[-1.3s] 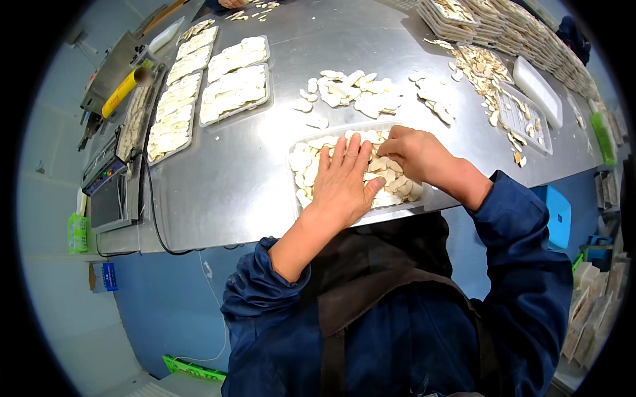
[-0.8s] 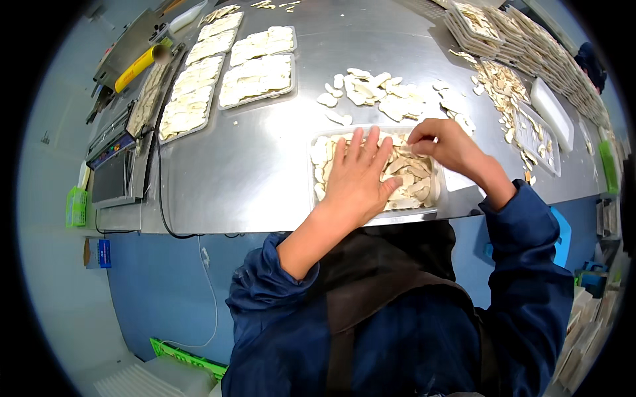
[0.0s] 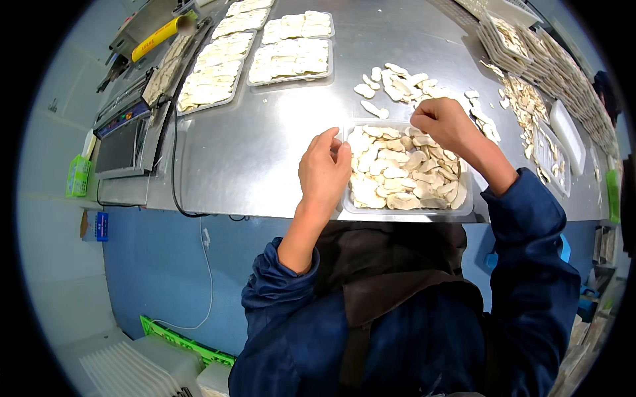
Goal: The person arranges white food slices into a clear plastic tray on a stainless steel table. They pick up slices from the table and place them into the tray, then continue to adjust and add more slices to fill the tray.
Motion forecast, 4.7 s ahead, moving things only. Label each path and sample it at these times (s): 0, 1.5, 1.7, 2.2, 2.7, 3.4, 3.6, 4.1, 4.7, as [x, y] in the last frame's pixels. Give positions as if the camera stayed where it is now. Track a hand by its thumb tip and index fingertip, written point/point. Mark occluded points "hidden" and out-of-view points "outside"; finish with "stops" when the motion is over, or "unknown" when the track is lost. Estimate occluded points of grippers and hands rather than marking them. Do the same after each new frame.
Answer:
handful of white slices: hidden [425, 30] [425, 30] [420, 36] [398, 48] hidden hidden hidden hidden
left hand: [344, 147]/[334, 132] [387, 159]/[378, 125] [304, 158]/[299, 144] [300, 166]/[297, 159] [305, 166]/[301, 158] [306, 166]/[294, 151] [389, 173]/[374, 133] [435, 178]/[419, 138] unknown
right hand: [416, 119]/[417, 123] [445, 96]/[444, 95] [445, 67]/[448, 64] [415, 52]/[420, 40] [403, 69]/[397, 53] [483, 156]/[483, 154] [466, 169]/[466, 157] [463, 160]/[464, 158] [447, 125]/[448, 131]

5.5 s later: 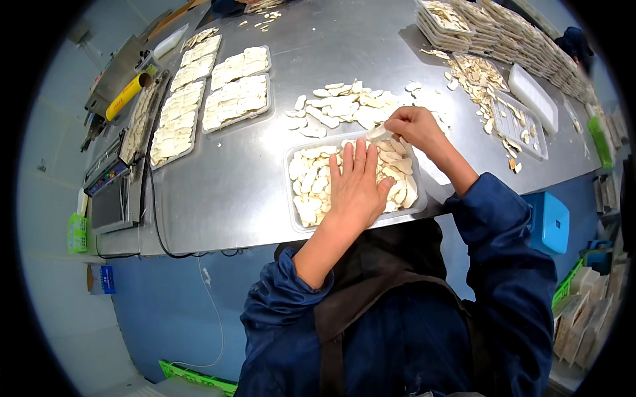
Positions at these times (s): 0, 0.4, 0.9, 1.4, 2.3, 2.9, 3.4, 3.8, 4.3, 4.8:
right hand: [390, 124]/[392, 129] [396, 133]/[396, 134] [390, 131]/[388, 129] [390, 134]/[389, 133] [388, 136]/[385, 132] [388, 129]/[390, 131] [388, 127]/[388, 125] [393, 149]/[397, 149] [410, 127]/[412, 128] [408, 129]/[410, 133]

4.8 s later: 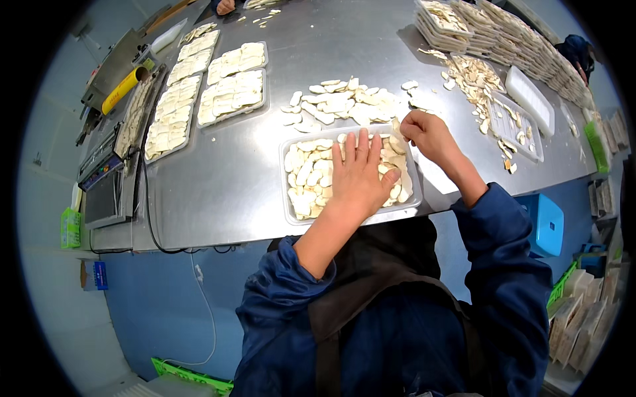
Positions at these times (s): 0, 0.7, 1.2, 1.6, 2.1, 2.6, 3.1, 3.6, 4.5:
left hand: [395, 170]/[373, 135] [273, 184]/[260, 172] [288, 185]/[269, 162] [293, 181]/[280, 160] [289, 195]/[278, 180] [320, 186]/[311, 162] [296, 178]/[284, 163] [292, 181]/[280, 167] [325, 177]/[310, 150]
right hand: [403, 127]/[405, 131] [392, 135]/[395, 137] [419, 135]/[420, 135] [443, 176]/[444, 176] [426, 168]/[426, 165] [377, 174]/[376, 168] [372, 139]/[374, 139] [354, 142]/[360, 151] [444, 169]/[444, 170]

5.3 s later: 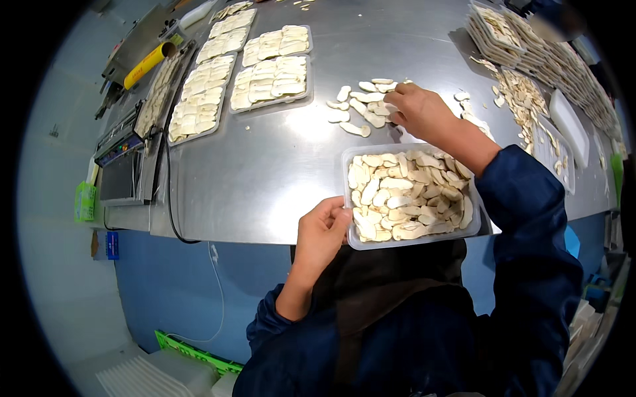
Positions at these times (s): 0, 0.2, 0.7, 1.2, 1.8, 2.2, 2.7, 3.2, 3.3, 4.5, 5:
white food slice: hidden hidden [405, 87] [396, 81] [369, 186] [362, 165] [360, 156] stops
white food slice: hidden hidden [378, 107] [378, 107] [378, 107] [378, 107] [376, 106] [365, 174] [363, 186] [363, 164] [363, 164]
white food slice: hidden hidden [357, 107] [357, 107] [357, 107] [357, 107] [357, 107] [357, 107] [357, 107] [361, 104] [360, 176]
left hand: [350, 210]/[351, 200] [352, 214]/[351, 203] [352, 216]/[351, 206] [341, 202]/[339, 190] [358, 183]/[362, 194] [338, 176]/[344, 181] [350, 200]/[342, 189] [349, 185]/[353, 189] [353, 186]/[358, 194] [332, 182]/[333, 178] [325, 182]/[326, 176]
right hand: [392, 113]/[396, 108] [400, 125]/[400, 119] [408, 89]/[407, 77] [399, 87]/[404, 80] [389, 197]/[381, 181] [383, 173]/[385, 162] [382, 115]/[388, 110] [387, 169]/[395, 165] [385, 193]/[387, 186] [369, 114]/[377, 111] [378, 182]/[382, 174]

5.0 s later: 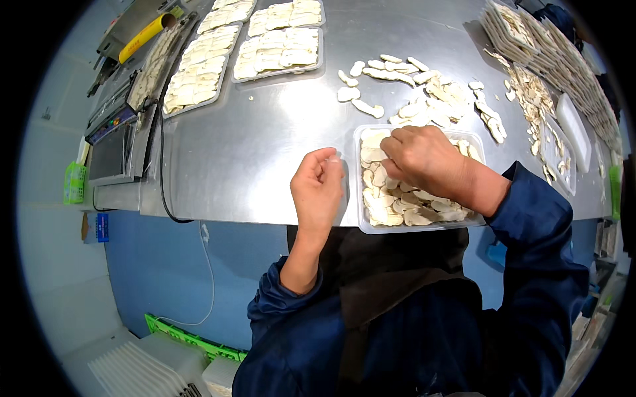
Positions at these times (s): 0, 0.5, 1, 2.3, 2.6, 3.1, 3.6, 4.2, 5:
white food slice: [348, 94] [348, 94] [382, 185] [382, 163] stops
white food slice: hidden hidden hidden [392, 45] [392, 45] [396, 41] [396, 199] [384, 176] [383, 175]
left hand: [337, 159]/[336, 153] [336, 161]/[337, 155] [362, 171]/[371, 187] [363, 181]/[359, 173] [358, 180]/[355, 171] [347, 172]/[345, 163] [382, 195]/[381, 203] [341, 172]/[344, 177] [340, 172]/[342, 171]
right hand: [393, 163]/[397, 155] [350, 97]/[355, 88] [400, 194]/[404, 183] [407, 64]/[411, 65] [403, 65]/[411, 69] [397, 48]/[399, 46] [403, 208]/[404, 196] [400, 179]/[398, 163] [401, 61]/[404, 60]

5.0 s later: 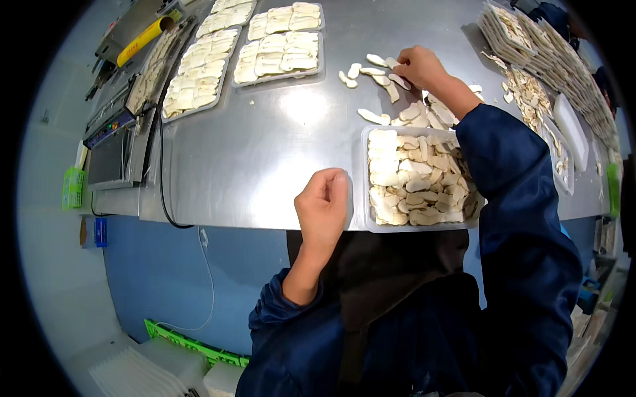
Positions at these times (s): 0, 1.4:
long white food slice: [396, 65] [347, 182]
left hand: [341, 177]/[343, 175] [328, 183]/[336, 192]
right hand: [399, 65]/[403, 64] [393, 215]/[402, 203]

